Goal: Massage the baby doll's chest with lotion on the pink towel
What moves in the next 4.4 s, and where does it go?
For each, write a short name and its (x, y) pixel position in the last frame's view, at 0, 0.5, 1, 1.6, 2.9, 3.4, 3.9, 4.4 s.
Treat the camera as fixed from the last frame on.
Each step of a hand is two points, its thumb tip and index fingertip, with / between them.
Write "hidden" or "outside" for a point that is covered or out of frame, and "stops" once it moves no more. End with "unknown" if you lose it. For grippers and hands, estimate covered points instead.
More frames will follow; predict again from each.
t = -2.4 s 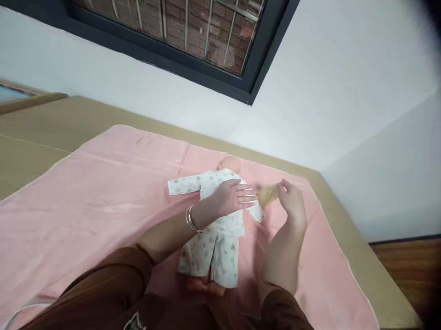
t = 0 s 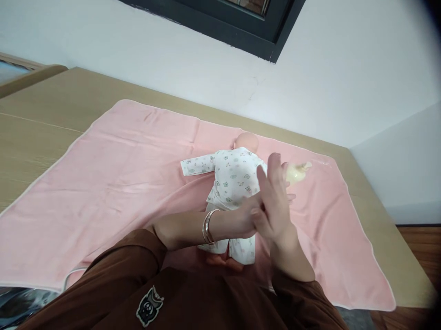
left hand: (266, 186)/(269, 174) (233, 142)/(254, 145) (234, 135)/(243, 136) (235, 146)/(240, 150) (232, 147)/(239, 151) (237, 156)/(241, 153) (241, 162)/(245, 154) (242, 164)/(243, 157)
right hand: (239, 208)/(253, 163) (211, 210)/(228, 165) (246, 180)/(236, 162) (245, 163)/(251, 154) (239, 164)/(240, 154) (248, 159)/(253, 155) (249, 162)/(247, 155) (247, 165)/(247, 156)

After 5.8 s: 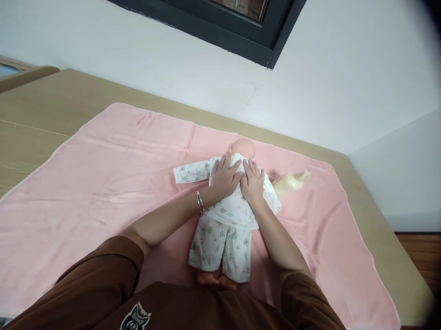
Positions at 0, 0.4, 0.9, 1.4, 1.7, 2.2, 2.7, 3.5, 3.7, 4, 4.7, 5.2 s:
left hand: (240, 173)/(241, 161) (237, 174)/(240, 171) (238, 175)/(240, 165) (238, 175)/(239, 162) (238, 175)/(239, 162) (238, 175)/(239, 162) (238, 174)/(239, 162) (238, 174)/(239, 162) (237, 174)/(239, 163) (238, 175)/(241, 166) (238, 174)/(238, 161) (239, 173)/(238, 160)
right hand: (244, 174)/(243, 161) (246, 176)/(242, 171) (246, 174)/(243, 165) (244, 172)/(243, 162) (244, 173)/(243, 162) (243, 173)/(243, 162) (243, 173)/(243, 162) (242, 173)/(243, 162) (242, 173)/(243, 162) (243, 173)/(243, 163) (244, 173)/(246, 162) (245, 174)/(247, 162)

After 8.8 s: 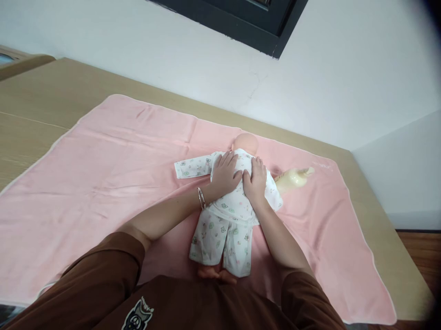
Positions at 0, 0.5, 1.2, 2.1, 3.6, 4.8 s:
left hand: (239, 171)/(238, 156) (239, 170)/(239, 157) (239, 171)/(244, 161) (239, 172)/(243, 161) (241, 172)/(245, 164) (234, 168)/(234, 150)
right hand: (247, 171)/(252, 158) (246, 170)/(251, 158) (246, 171)/(244, 160) (247, 172)/(245, 162) (246, 171)/(245, 162) (237, 177)/(238, 162)

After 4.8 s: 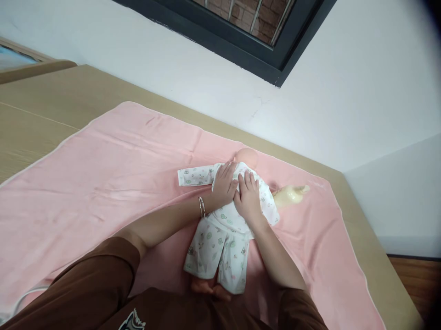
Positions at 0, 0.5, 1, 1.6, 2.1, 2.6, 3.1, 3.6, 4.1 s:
left hand: (236, 180)/(237, 164) (239, 182)/(244, 174) (240, 182)/(244, 170) (240, 178)/(244, 169) (240, 177)/(243, 169) (238, 178)/(242, 170) (238, 185)/(240, 172) (231, 209)/(226, 189) (236, 199)/(227, 180)
right hand: (238, 189)/(239, 175) (242, 187)/(248, 174) (241, 186)/(243, 172) (241, 184)/(244, 171) (240, 184)/(244, 171) (240, 185)/(243, 172) (243, 191)/(248, 177) (235, 222)/(252, 204) (240, 207)/(259, 194)

